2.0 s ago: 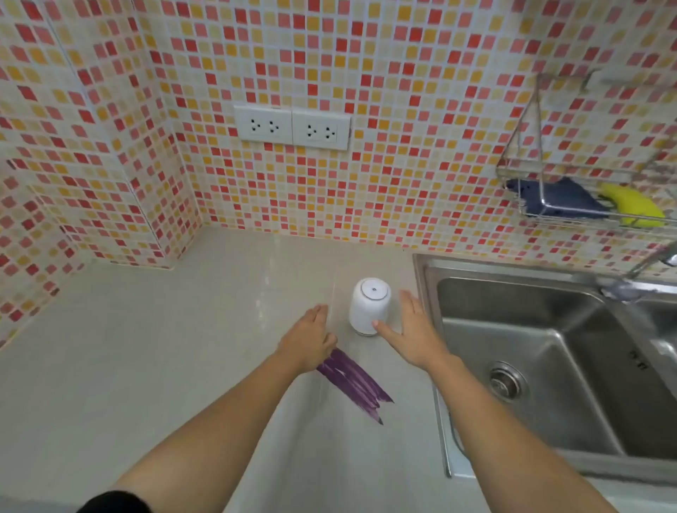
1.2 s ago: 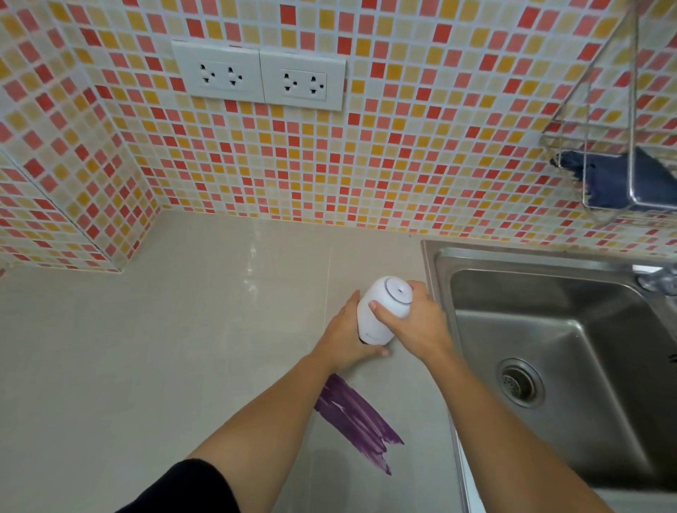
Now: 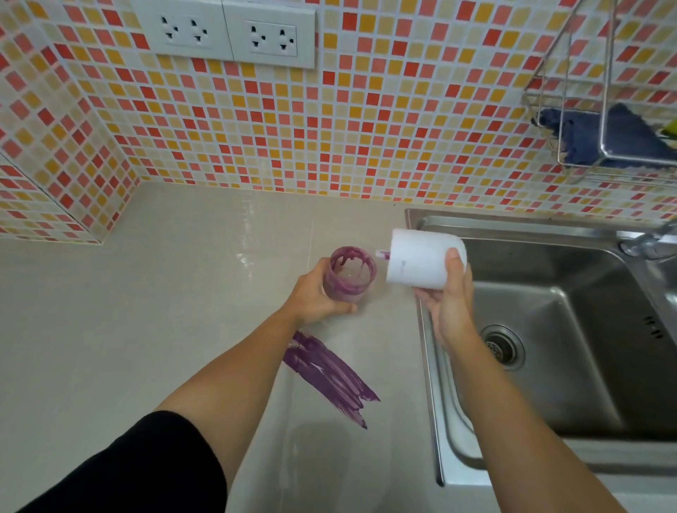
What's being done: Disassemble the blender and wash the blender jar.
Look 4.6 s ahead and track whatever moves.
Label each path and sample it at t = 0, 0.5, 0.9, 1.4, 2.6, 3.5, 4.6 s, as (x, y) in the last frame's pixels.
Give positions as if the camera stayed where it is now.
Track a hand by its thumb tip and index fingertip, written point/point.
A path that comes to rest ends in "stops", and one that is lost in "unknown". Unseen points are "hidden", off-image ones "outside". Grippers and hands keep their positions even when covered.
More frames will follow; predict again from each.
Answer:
white blender motor housing: (425, 260) (395, 281) (379, 292) (367, 294) stops
clear blender jar: (349, 274) (316, 259) (302, 252) (446, 168) (571, 293) (606, 281) (624, 290)
small blender blade: (383, 255) (400, 245) (378, 290) (372, 286) stops
left hand: (359, 309)/(343, 264) (334, 295)/(313, 253) (324, 284)/(301, 239) (462, 224)/(432, 152) (549, 297)/(570, 269) (620, 313)/(595, 267) (643, 308)/(616, 279)
right hand: (447, 250)/(443, 248) (381, 300)/(389, 275) (355, 322)/(384, 280) (429, 315)/(456, 268) (666, 331)/(671, 306) (671, 302)/outside (652, 326)/(660, 297)

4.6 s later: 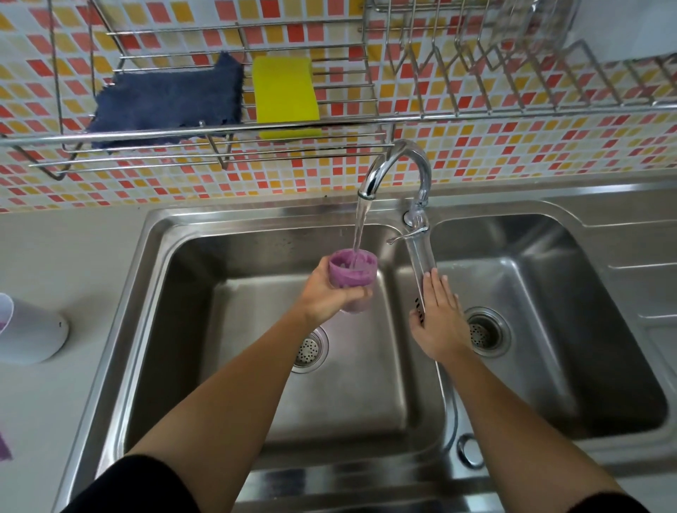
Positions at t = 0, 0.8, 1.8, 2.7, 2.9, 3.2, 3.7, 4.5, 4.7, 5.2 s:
clear blender jar: (353, 277) (352, 274) (345, 282) (337, 291) (330, 300) (306, 284) (307, 274) (219, 260) (209, 254) (238, 275)
yellow sponge: (286, 96) (286, 96) (286, 96) (286, 96) (286, 96) (286, 96) (286, 96) (255, 69) outside (268, 295)
left hand: (367, 296)/(352, 263) (365, 306)/(350, 257) (352, 313)/(345, 262) (336, 320)/(327, 273) (310, 316)/(317, 277) (301, 300)/(319, 262) (306, 301)/(306, 247) (225, 304)/(224, 225) (219, 300)/(210, 216) (246, 321)/(247, 237)
right hand: (416, 310)/(429, 273) (412, 304)/(427, 273) (395, 247)/(397, 232) (418, 299)/(430, 270) (421, 301)/(430, 270) (421, 303)/(431, 270) (404, 278)/(406, 258) (247, 104)/(276, 38) (219, 64)/outside (287, 334)/(259, 279)

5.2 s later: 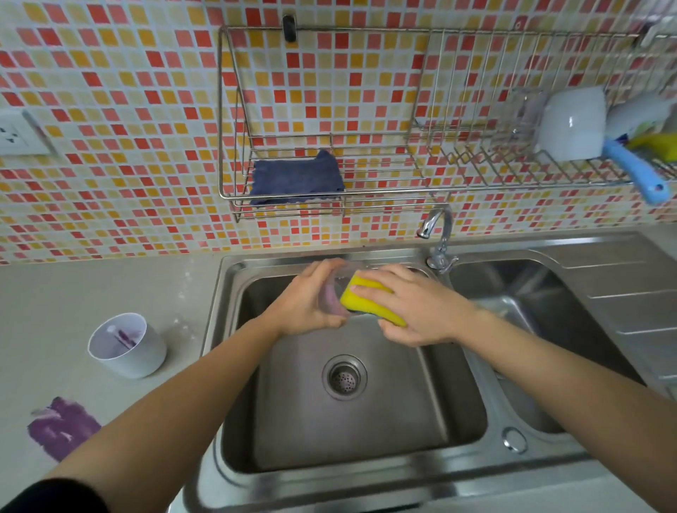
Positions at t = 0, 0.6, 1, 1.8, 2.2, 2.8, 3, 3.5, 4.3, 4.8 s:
clear blender jar: (341, 289) (357, 297) (370, 292) (379, 297) (381, 303) (384, 316) (382, 308) (385, 316) (388, 314) (366, 299)
yellow sponge: (369, 299) (378, 301) (381, 315) (384, 313) (397, 308) (397, 316) (393, 327) (402, 314) (405, 317) (433, 219)
left hand: (348, 321)/(345, 264) (358, 329)/(356, 268) (368, 324)/(358, 265) (374, 326)/(366, 268) (382, 334)/(381, 271) (387, 345)/(386, 268) (390, 342)/(379, 279) (387, 347)/(381, 274) (395, 346)/(387, 277) (369, 329)/(350, 274)
right hand: (383, 326)/(360, 289) (394, 304)/(379, 311) (392, 333)/(387, 321) (410, 335)/(399, 327) (416, 327)/(404, 331) (426, 328)/(426, 335) (425, 335)/(401, 340) (431, 324)/(433, 332) (430, 327)/(421, 338) (423, 232)/(423, 184)

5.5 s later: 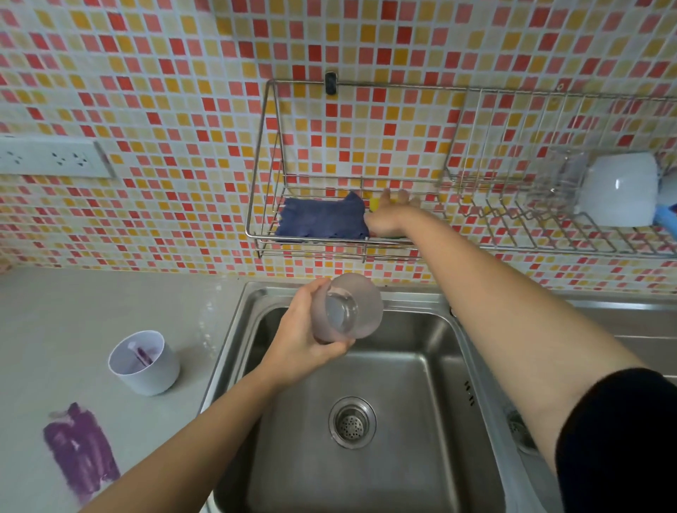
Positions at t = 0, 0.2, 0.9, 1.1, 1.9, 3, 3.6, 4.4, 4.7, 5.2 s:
clear blender jar: (347, 308) (364, 311) (411, 333) (409, 337) (439, 336) (427, 351) (426, 350) (417, 344) (413, 341) (415, 347)
yellow sponge: (376, 204) (390, 218) stops
left hand: (358, 343)/(332, 281) (378, 349)/(354, 291) (428, 362)/(400, 319) (426, 364)/(399, 325) (455, 337)/(428, 327) (438, 365)/(412, 335) (440, 368)/(414, 337) (427, 366)/(405, 331) (425, 363)/(402, 329) (429, 371)/(404, 338)
right hand: (367, 208)/(389, 183) (428, 174)/(434, 160) (451, 323)/(465, 300) (435, 341)/(442, 313) (463, 390)/(481, 365) (464, 392)/(482, 364) (465, 390)/(482, 364) (457, 331)/(446, 310) (445, 325)/(448, 311) (476, 337)/(487, 324)

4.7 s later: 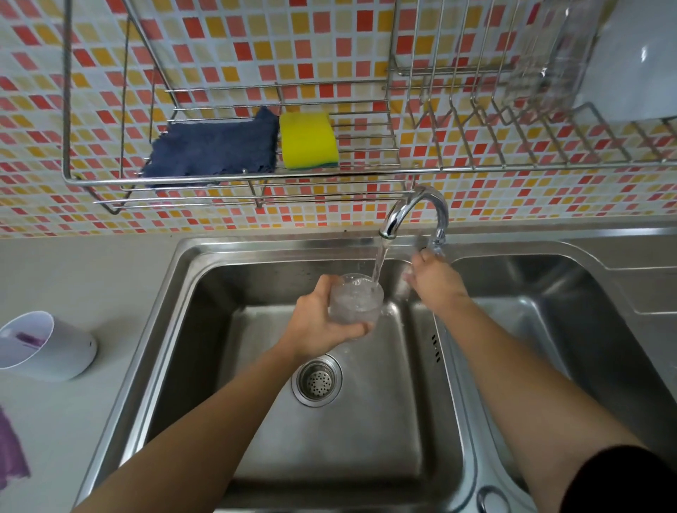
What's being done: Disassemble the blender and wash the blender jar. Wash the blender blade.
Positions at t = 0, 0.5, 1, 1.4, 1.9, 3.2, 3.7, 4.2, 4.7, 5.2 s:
clear blender jar: (355, 300) (357, 309) (330, 337) (318, 300) (197, 327) outside outside stops
small blender blade: (25, 338) (25, 338) (25, 338) (25, 338) (25, 338) (25, 338) (25, 338) (26, 346) (23, 352) (21, 350)
left hand: (371, 326)/(347, 286) (375, 335)/(349, 296) (324, 355)/(337, 303) (312, 335)/(348, 312) (213, 333)/(186, 283) outside outside/(29, 318) (7, 329)/(24, 321) (11, 327)/(8, 330) (10, 321)/(9, 324)
right hand: (409, 273)/(415, 256) (442, 286)/(458, 269) (427, 345)/(439, 314) (427, 344)/(440, 314) (280, 356)/(294, 322) (82, 386)/(118, 345) (3, 379)/(63, 310) outside/(35, 319) outside/(47, 321) (5, 375)/(54, 320)

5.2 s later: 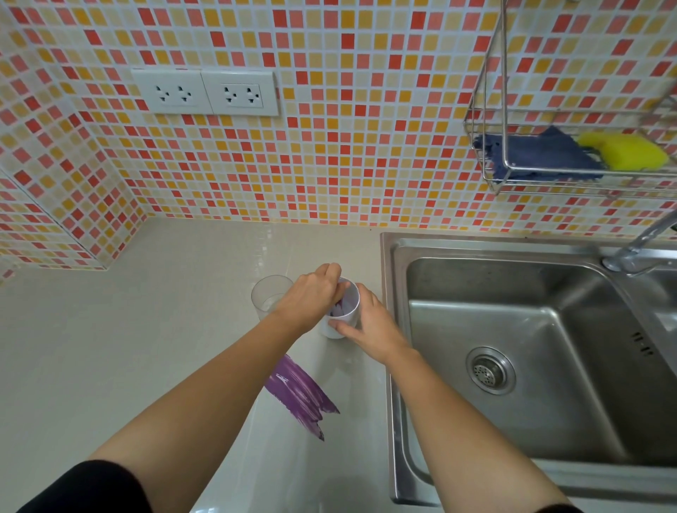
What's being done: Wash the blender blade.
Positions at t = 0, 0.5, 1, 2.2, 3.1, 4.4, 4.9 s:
small blender blade: (337, 304) (344, 263) (562, 290) (615, 294) (645, 316) (675, 319) (672, 313)
yellow sponge: (625, 151) (625, 151) (625, 151) outside (666, 301) outside outside
left hand: (342, 277)/(331, 282) (347, 241)/(330, 247) (557, 258)/(533, 271) (600, 299)/(614, 301) (645, 318)/(669, 319) outside/(670, 319) (667, 314)/outside
right hand: (327, 322)/(346, 284) (382, 291)/(395, 257) outside/(663, 171) outside (672, 331)/outside outside outside

